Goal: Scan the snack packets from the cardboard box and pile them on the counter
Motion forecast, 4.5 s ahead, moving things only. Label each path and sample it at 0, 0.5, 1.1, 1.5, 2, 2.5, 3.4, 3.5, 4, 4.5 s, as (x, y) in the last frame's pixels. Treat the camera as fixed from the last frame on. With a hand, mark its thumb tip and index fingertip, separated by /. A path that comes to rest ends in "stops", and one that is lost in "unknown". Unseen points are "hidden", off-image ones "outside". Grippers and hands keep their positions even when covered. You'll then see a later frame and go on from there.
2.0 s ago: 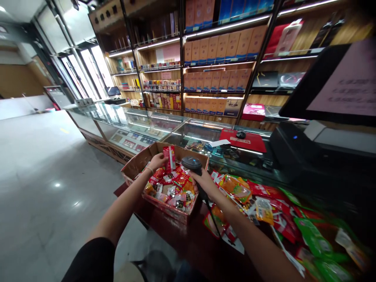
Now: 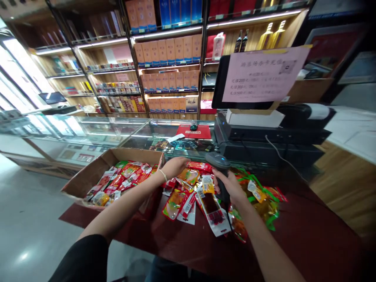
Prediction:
black handheld barcode scanner: (220, 168) (164, 161) (136, 165) (138, 168) (139, 168) (157, 168) (193, 166) (205, 168) (259, 181) (269, 188)
white and dark red snack packet: hidden hidden hidden hidden hidden (116, 161) (159, 157) (165, 160) (196, 173) (223, 184)
left hand: (186, 166)/(192, 163) (131, 162)/(133, 160) (106, 180)/(106, 175) (110, 188)/(110, 180) (114, 184)/(116, 179) (112, 157)/(111, 159) (158, 151)/(161, 151) (166, 152)/(168, 151) (209, 165)/(210, 163) (226, 194)/(229, 192)
right hand: (213, 170)/(217, 178) (156, 164)/(162, 167) (131, 169)/(138, 172) (132, 172)/(139, 174) (133, 172)/(140, 173) unknown

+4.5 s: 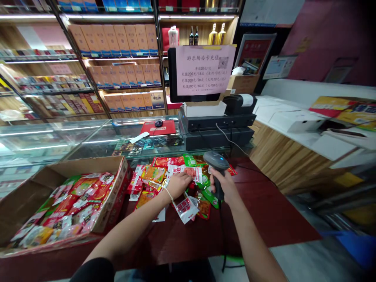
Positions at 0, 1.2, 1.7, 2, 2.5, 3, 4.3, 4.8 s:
black handheld barcode scanner: (217, 168) (204, 170) (157, 171) (118, 175) (103, 181) (116, 176) (154, 177) (166, 175)
white and dark red snack packet: (187, 174) (187, 189) (166, 202) stops
small clear snack packet with black label: hidden hidden hidden hidden hidden (67, 191) (115, 157) (128, 171)
left hand: (190, 182)/(193, 179) (183, 189)/(186, 182) (108, 182)/(114, 173) (71, 197)/(75, 190) (88, 211)/(90, 208) (74, 187)/(74, 188) (117, 160)/(123, 150) (133, 168)/(139, 161)
right hand: (211, 168)/(213, 173) (197, 173)/(202, 181) (150, 176)/(157, 183) (109, 183)/(120, 192) (93, 188)/(107, 194) (106, 183)/(119, 191) (145, 183)/(153, 187) (158, 181)/(166, 188)

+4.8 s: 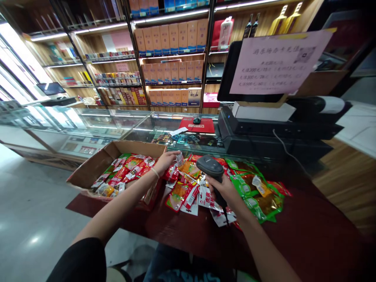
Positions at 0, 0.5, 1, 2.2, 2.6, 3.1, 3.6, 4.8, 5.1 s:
black handheld barcode scanner: (213, 173) (222, 176) (199, 167) (141, 163) (141, 162) (152, 156) (186, 152) (350, 217) (354, 222)
small clear snack packet with black label: (179, 160) (193, 170) (181, 185) stops
red snack packet with yellow print: hidden hidden hidden hidden (124, 165) (140, 152) (167, 149) (270, 193) (275, 198)
left hand: (177, 158)/(182, 153) (187, 174)/(197, 165) (155, 151)/(157, 148) (122, 186)/(124, 170) (117, 168)/(116, 170) (130, 159)/(131, 153) (160, 155)/(163, 150) (287, 210)/(287, 204) (293, 221)/(296, 207)
right hand: (206, 176)/(211, 186) (215, 178)/(220, 189) (192, 171)/(198, 183) (136, 167)/(143, 172) (136, 168)/(142, 170) (145, 159)/(151, 155) (181, 156)/(185, 156) (338, 213)/(341, 218) (343, 217)/(343, 220)

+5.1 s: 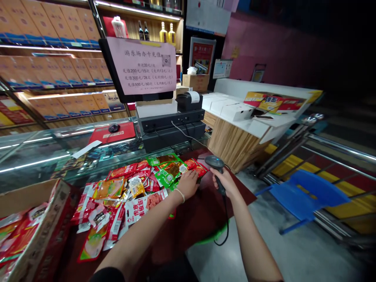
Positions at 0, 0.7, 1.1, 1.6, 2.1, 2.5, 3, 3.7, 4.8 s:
black handheld barcode scanner: (216, 168) (149, 164) (47, 193) (6, 209) (14, 203) (28, 201) (65, 187) (69, 210) (166, 170)
red snack packet with white label: hidden hidden hidden hidden outside outside outside (8, 204) (147, 185)
left hand: (199, 185)/(199, 174) (110, 182)/(114, 172) outside (10, 248)/(14, 238) outside outside outside/(19, 206) (16, 201)/(30, 194) (142, 195)/(147, 187)
right hand: (212, 169)/(214, 170) (142, 171)/(147, 173) (31, 206)/(54, 203) outside/(11, 221) outside/(23, 214) (12, 213)/(37, 212) (51, 199)/(69, 199) (59, 225)/(67, 215) (162, 174)/(169, 176)

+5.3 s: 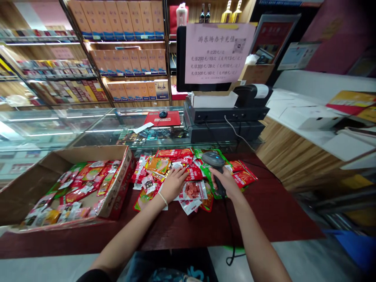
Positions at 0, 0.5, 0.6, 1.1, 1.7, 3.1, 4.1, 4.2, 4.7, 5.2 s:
black handheld barcode scanner: (214, 165) (186, 159) (174, 157) (137, 156) (139, 154) (173, 164) (233, 173) (232, 173) (202, 164) (140, 165)
red snack packet with white label: (192, 172) (172, 175) (172, 175) (172, 175) (172, 175) hidden hidden hidden hidden hidden
orange snack packet with red border: hidden hidden hidden (112, 173) (123, 168) (138, 157) (196, 170) (196, 170) (189, 173) (189, 173)
left hand: (184, 181)/(189, 173) (158, 172)/(163, 163) (141, 170)/(147, 160) (106, 169)/(108, 163) (125, 170)/(120, 168) (132, 159)/(134, 153) (194, 186)/(198, 175) (194, 185)/(198, 174) (170, 173)/(172, 163) (93, 180)/(97, 170)
right hand: (209, 167)/(214, 170) (180, 164)/(186, 163) (169, 164)/(174, 162) (131, 162)/(138, 160) (134, 159)/(140, 157) (166, 170)/(172, 167) (228, 176)/(229, 177) (227, 176)/(229, 178) (195, 169)/(201, 175) (133, 172)/(142, 173)

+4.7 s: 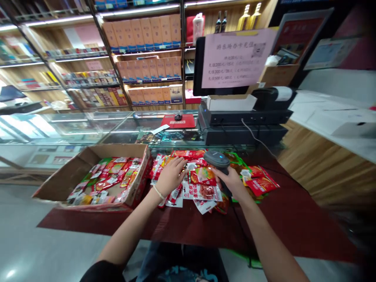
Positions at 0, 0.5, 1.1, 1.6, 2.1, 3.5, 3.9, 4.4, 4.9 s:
black handheld barcode scanner: (219, 164) (161, 161) (143, 160) (144, 159) (143, 162) (142, 163) (142, 165) (134, 168) (168, 153)
small clear and pink snack packet: hidden hidden hidden (127, 182) (111, 164) (99, 153) (109, 159) (113, 163) (141, 158)
left hand: (187, 171)/(189, 162) (122, 172)/(124, 163) (122, 191)/(127, 186) (124, 184)/(125, 184) (112, 168)/(111, 167) (101, 160)/(101, 157) (110, 168)/(105, 157) (111, 171)/(112, 159) (135, 166)/(138, 153)
right hand: (212, 169)/(218, 175) (155, 167)/(161, 169) (137, 166)/(144, 166) (138, 164)/(145, 167) (136, 167)/(144, 170) (136, 169)/(145, 171) (136, 172)/(145, 173) (128, 175)/(136, 173) (163, 159)/(169, 163)

